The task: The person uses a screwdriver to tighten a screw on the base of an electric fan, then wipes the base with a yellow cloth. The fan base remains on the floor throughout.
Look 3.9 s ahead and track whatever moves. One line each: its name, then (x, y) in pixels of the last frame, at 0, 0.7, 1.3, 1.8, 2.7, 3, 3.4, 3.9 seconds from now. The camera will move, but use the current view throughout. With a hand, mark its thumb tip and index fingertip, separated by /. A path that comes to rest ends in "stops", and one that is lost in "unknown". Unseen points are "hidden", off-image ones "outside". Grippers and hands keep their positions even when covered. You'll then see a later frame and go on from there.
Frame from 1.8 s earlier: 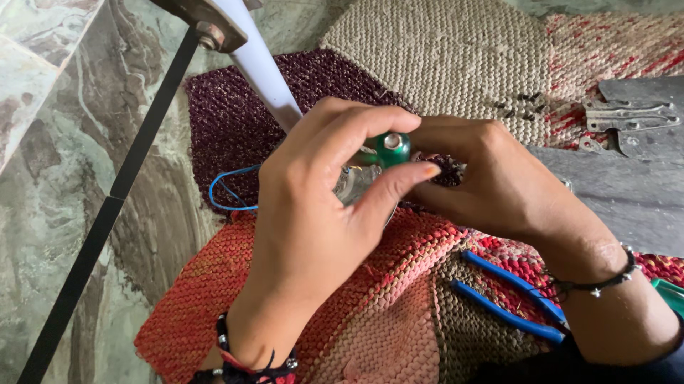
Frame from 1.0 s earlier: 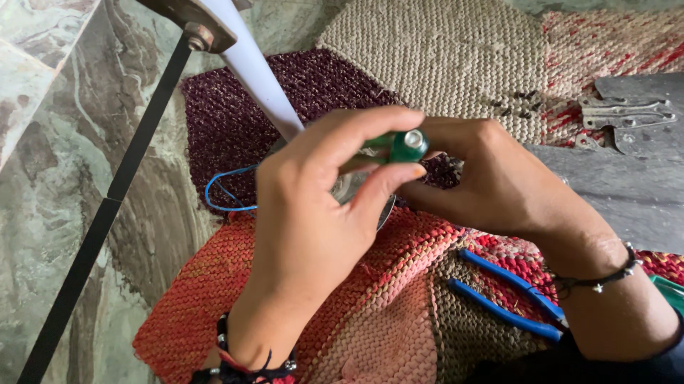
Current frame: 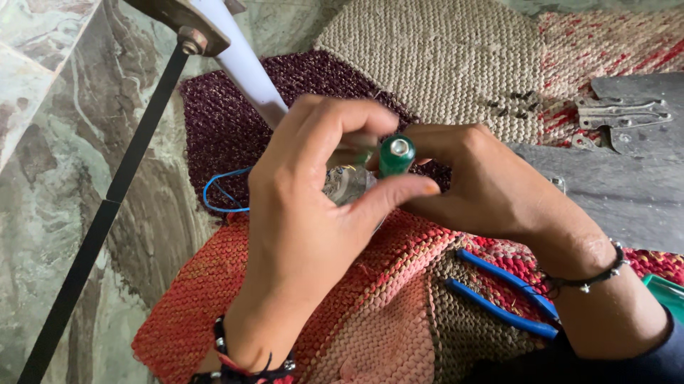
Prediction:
left hand: (427, 176)/(383, 117) (420, 178)/(423, 110) (422, 181)/(394, 114) (404, 182)/(395, 108) (409, 167)/(404, 116) (412, 166)/(407, 95) (407, 168)/(411, 108) (419, 177)/(407, 129)
right hand: (404, 201)/(390, 165) (400, 199)/(393, 160) (401, 202)/(383, 149) (398, 193)/(382, 150) (395, 199)/(381, 155) (398, 197)/(386, 160) (403, 197)/(389, 157) (398, 200)/(382, 160)

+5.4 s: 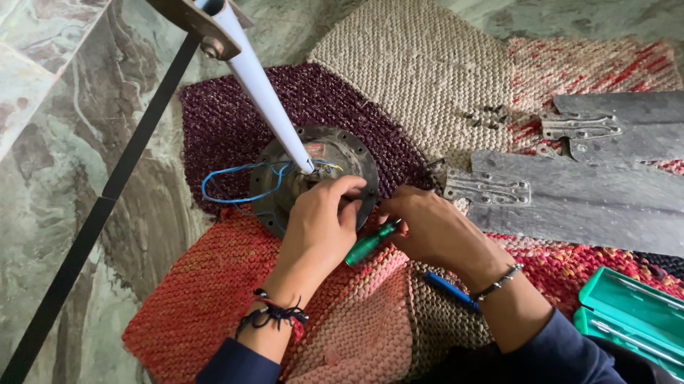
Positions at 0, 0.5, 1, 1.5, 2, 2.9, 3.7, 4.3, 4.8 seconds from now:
green-handled screwdriver: (372, 241) (380, 215) stops
fan motor base with white rod: (312, 177) (312, 177) (312, 177) (312, 177) (312, 177) (312, 177) (312, 177) (329, 193) (321, 204)
small dark screw: hidden (381, 193) (381, 193) (382, 191) (383, 185) (446, 140) hidden hidden hidden
left hand: (353, 203)/(359, 184) (361, 199)/(370, 167) (361, 203)/(373, 165) (368, 198)/(375, 162) (360, 202)/(372, 160) (423, 150)/(446, 119) (402, 172)/(413, 146) (325, 167)/(299, 173) (314, 165)/(306, 153)
right hand: (398, 236)/(382, 220) (391, 198)/(390, 182) (395, 199)/(388, 189) (396, 197)/(387, 186) (398, 191)/(390, 178) (455, 144)/(456, 141) (421, 157)/(424, 149) (345, 183)/(342, 146) (321, 181)/(317, 158)

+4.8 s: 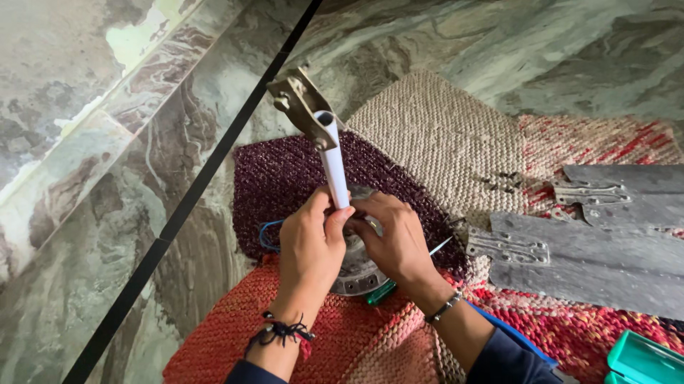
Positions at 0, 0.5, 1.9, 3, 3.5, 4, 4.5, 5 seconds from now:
fan motor base with white rod: (353, 245) (349, 243) (340, 243) (342, 243) (339, 244) (343, 246) (336, 240) (336, 240)
left hand: (347, 211)/(340, 200) (346, 205)/(348, 190) (326, 217)/(321, 209) (334, 219)/(331, 211) (331, 219)/(326, 210) (333, 214)/(310, 221) (367, 245)/(373, 237) (377, 262)/(383, 236)
right hand: (351, 225)/(348, 205) (352, 222)/(352, 203) (359, 288)/(398, 214) (360, 283)/(399, 239) (367, 299)/(394, 263) (386, 267)/(405, 254) (408, 256)/(410, 243) (400, 262)/(401, 244)

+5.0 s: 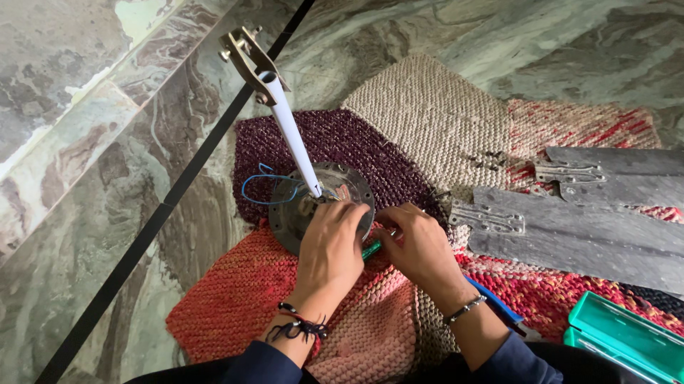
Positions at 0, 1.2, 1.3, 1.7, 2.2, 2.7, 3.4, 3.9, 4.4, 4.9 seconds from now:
grey metal fan blade: (577, 238) (598, 240) (595, 239) (585, 218) (524, 174) (515, 178) (509, 166) stops
left hand: (355, 230)/(362, 207) (449, 208)/(436, 201) (446, 208)/(435, 203) (405, 190)/(408, 189) (379, 181)/(378, 181) (377, 200)/(375, 194) (450, 218)/(426, 184) (521, 261)/(505, 221) outside/(671, 337) outside
right hand: (377, 231)/(379, 216) (457, 227)/(460, 194) (453, 233)/(461, 190) (459, 249)/(467, 174) (466, 198)/(439, 164) (458, 207)/(433, 179) (466, 231)/(456, 198) (539, 273)/(534, 236) outside outside

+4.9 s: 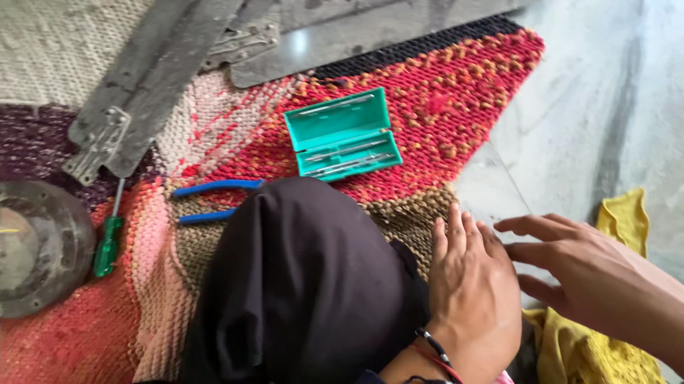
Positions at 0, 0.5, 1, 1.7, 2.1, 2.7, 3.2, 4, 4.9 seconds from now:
fan motor base with white rod: (27, 247) (27, 247) (27, 247) (27, 247) (27, 247) (27, 247) (27, 247) (27, 247) outside
yellow cloth: (598, 331) (598, 331) (598, 331) (611, 261) (554, 239) (364, 154) (58, 177) outside (18, 244)
left hand: (503, 268)/(476, 218) (552, 314)/(544, 291) (564, 302)/(565, 285) (520, 242)/(534, 229) (482, 212)/(490, 196) (310, 90)/(312, 77) (14, 161)/(15, 138) outside outside
right hand: (521, 283)/(498, 256) (565, 335)/(554, 299) (584, 342)/(571, 292) (556, 314)/(570, 243) (528, 284)/(522, 233) (371, 123)/(338, 84) (71, 143)/outside outside outside

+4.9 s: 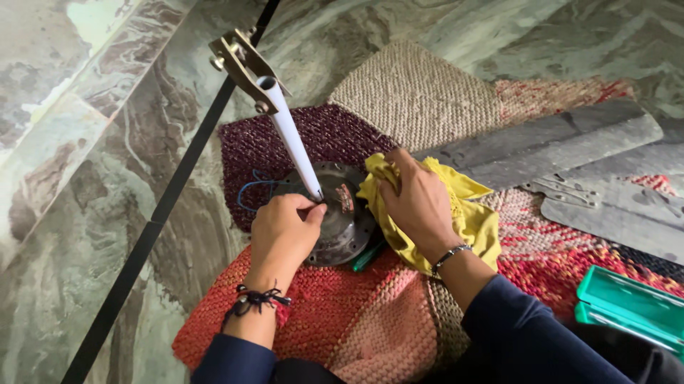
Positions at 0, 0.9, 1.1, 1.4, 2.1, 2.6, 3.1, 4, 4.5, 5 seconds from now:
yellow cloth: (454, 213) (418, 198) (417, 200) (415, 204) (418, 195) (421, 200) (420, 207) (423, 198) (414, 202) (418, 203)
left hand: (324, 208)/(315, 207) (326, 186)/(307, 188) (325, 187)/(308, 190) (326, 187)/(310, 189) (317, 200)/(308, 164) (324, 197)/(308, 168) (325, 197)/(307, 172) (323, 201)/(308, 175) (321, 197)/(301, 168) (324, 199)/(307, 173)
right hand: (381, 180)/(389, 161) (337, 191)/(329, 182) (346, 201)/(337, 193) (361, 233)/(351, 224) (343, 174)/(335, 168) (357, 191)/(351, 182) (363, 235)/(357, 233) (347, 174)/(344, 169) (345, 207)/(339, 200) (345, 198)/(342, 188)

